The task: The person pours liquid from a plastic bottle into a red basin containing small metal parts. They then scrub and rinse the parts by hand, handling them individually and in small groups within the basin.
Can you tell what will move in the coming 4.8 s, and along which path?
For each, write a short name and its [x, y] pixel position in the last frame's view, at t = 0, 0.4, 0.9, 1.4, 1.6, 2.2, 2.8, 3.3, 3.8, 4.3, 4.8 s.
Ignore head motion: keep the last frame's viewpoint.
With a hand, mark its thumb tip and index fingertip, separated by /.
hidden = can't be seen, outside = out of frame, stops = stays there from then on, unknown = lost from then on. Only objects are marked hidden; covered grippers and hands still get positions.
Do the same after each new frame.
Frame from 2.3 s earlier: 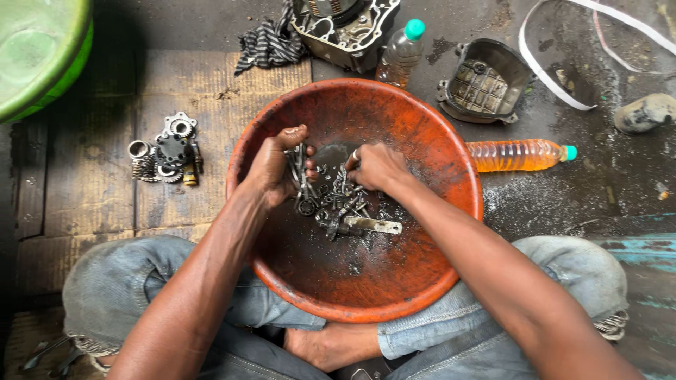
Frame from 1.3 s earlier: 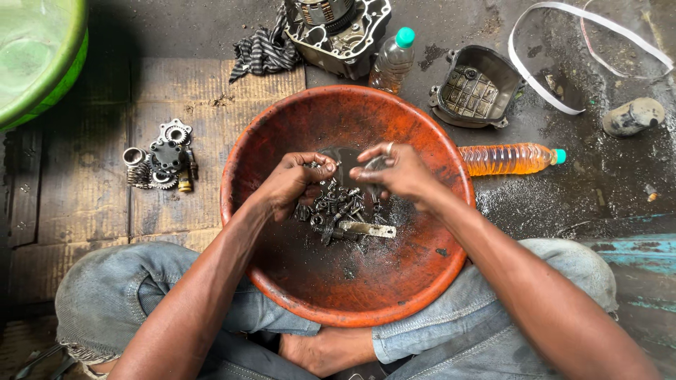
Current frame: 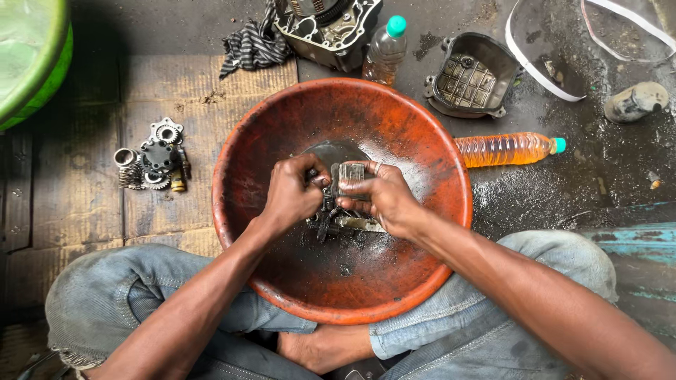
bunch of metal bolts: [320, 201] [316, 201] [313, 207] [316, 211] [317, 210] [310, 214] [312, 207] [269, 175] [266, 174] [267, 178] [271, 179]
small scrubbing brush: [352, 179] [346, 178] [340, 206] [340, 208] [340, 203] [363, 182] [361, 165] hidden hidden hidden hidden
left hand: [316, 177]/[321, 177] [318, 186]/[325, 186] [312, 198]/[325, 199] [313, 199]/[326, 201] [314, 199]/[327, 201] [319, 182]/[320, 182] [318, 161]/[325, 178] [273, 128]/[271, 145] [271, 131]/[266, 147] [273, 135]/[267, 149] [284, 146]/[277, 158]
right hand: [349, 184]/[344, 168] [350, 192]/[341, 169] [342, 214]/[329, 199] [348, 209]/[339, 196] [346, 205]/[337, 193] [339, 190]/[342, 177] [341, 175]/[340, 157] [336, 175]/[322, 168] [309, 189]/[312, 183] [310, 211]/[320, 201] [349, 216]/[348, 203]

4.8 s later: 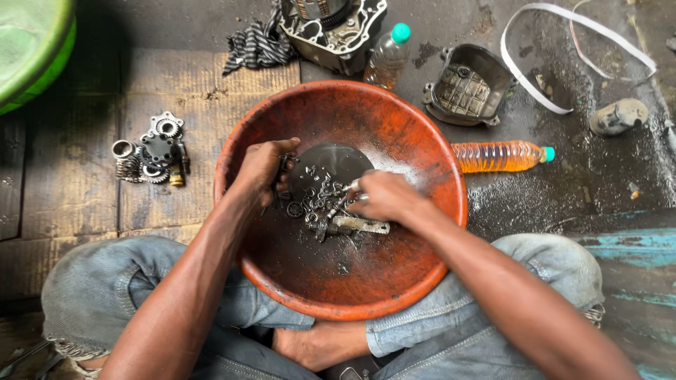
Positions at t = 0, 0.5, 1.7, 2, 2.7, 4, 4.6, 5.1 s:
bunch of metal bolts: [281, 174] [291, 176] [293, 192] hidden hidden hidden hidden hidden
small scrubbing brush: hidden hidden [363, 142] [338, 147] [349, 179] [353, 180] [344, 197] [348, 194]
metal bolt: hidden hidden [306, 161] [308, 162] [326, 180] [328, 178] [327, 181] [327, 183]
left hand: [295, 142]/[288, 154] [305, 143]/[298, 157] [318, 161]/[320, 166] [322, 166]/[320, 172] [338, 188]/[336, 181] [315, 184]/[328, 172] [323, 194]/[323, 198] [322, 187]/[331, 190]
right hand: [356, 213]/[354, 201] [389, 200]/[378, 198] [350, 155]/[353, 132] [355, 156]/[347, 163] [353, 189]/[345, 170] [347, 177]/[346, 166] [349, 199]/[337, 191] [352, 201]/[343, 185]

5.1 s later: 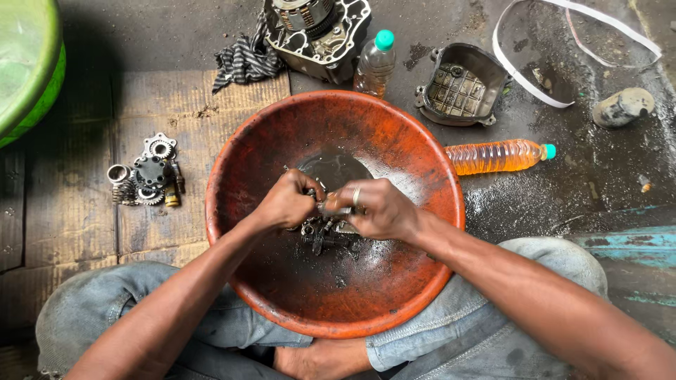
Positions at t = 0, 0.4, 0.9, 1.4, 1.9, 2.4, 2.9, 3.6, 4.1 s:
bunch of metal bolts: hidden hidden hidden hidden hidden hidden hidden [272, 194] [263, 181]
small scrubbing brush: [336, 209] [352, 193] [350, 163] [338, 182] [339, 204] [343, 202] [369, 181] [365, 187] hidden
metal bolt: [316, 197] [319, 191] [303, 178] [311, 186] [317, 201] [317, 196] [313, 190] hidden hidden
left hand: [311, 202]/[321, 203] [309, 195]/[324, 185] [309, 184]/[317, 173] [321, 191]/[318, 194] [318, 206]/[324, 201] [320, 201]/[323, 196] [321, 193]/[326, 189] [277, 147]/[278, 153] [257, 134]/[263, 153]
right hand: [340, 216]/[330, 200] [350, 188]/[345, 179] [363, 173]/[350, 162] [339, 192]/[329, 176] [339, 211]/[331, 194] [335, 209]/[329, 192] [366, 175]/[360, 167] [358, 194]/[351, 182] [338, 211]/[339, 210]

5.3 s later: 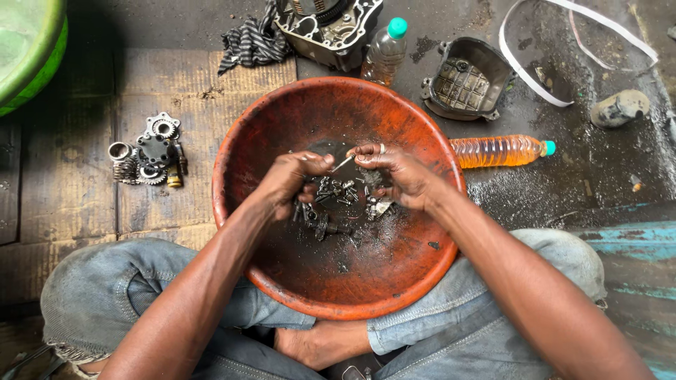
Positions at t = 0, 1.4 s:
small scrubbing brush: [375, 179] [354, 176]
metal bolt: [343, 163] [329, 173]
left hand: [330, 159]/[328, 166] [321, 180]/[329, 166]
right hand: [358, 162]/[352, 157] [345, 179]/[346, 166]

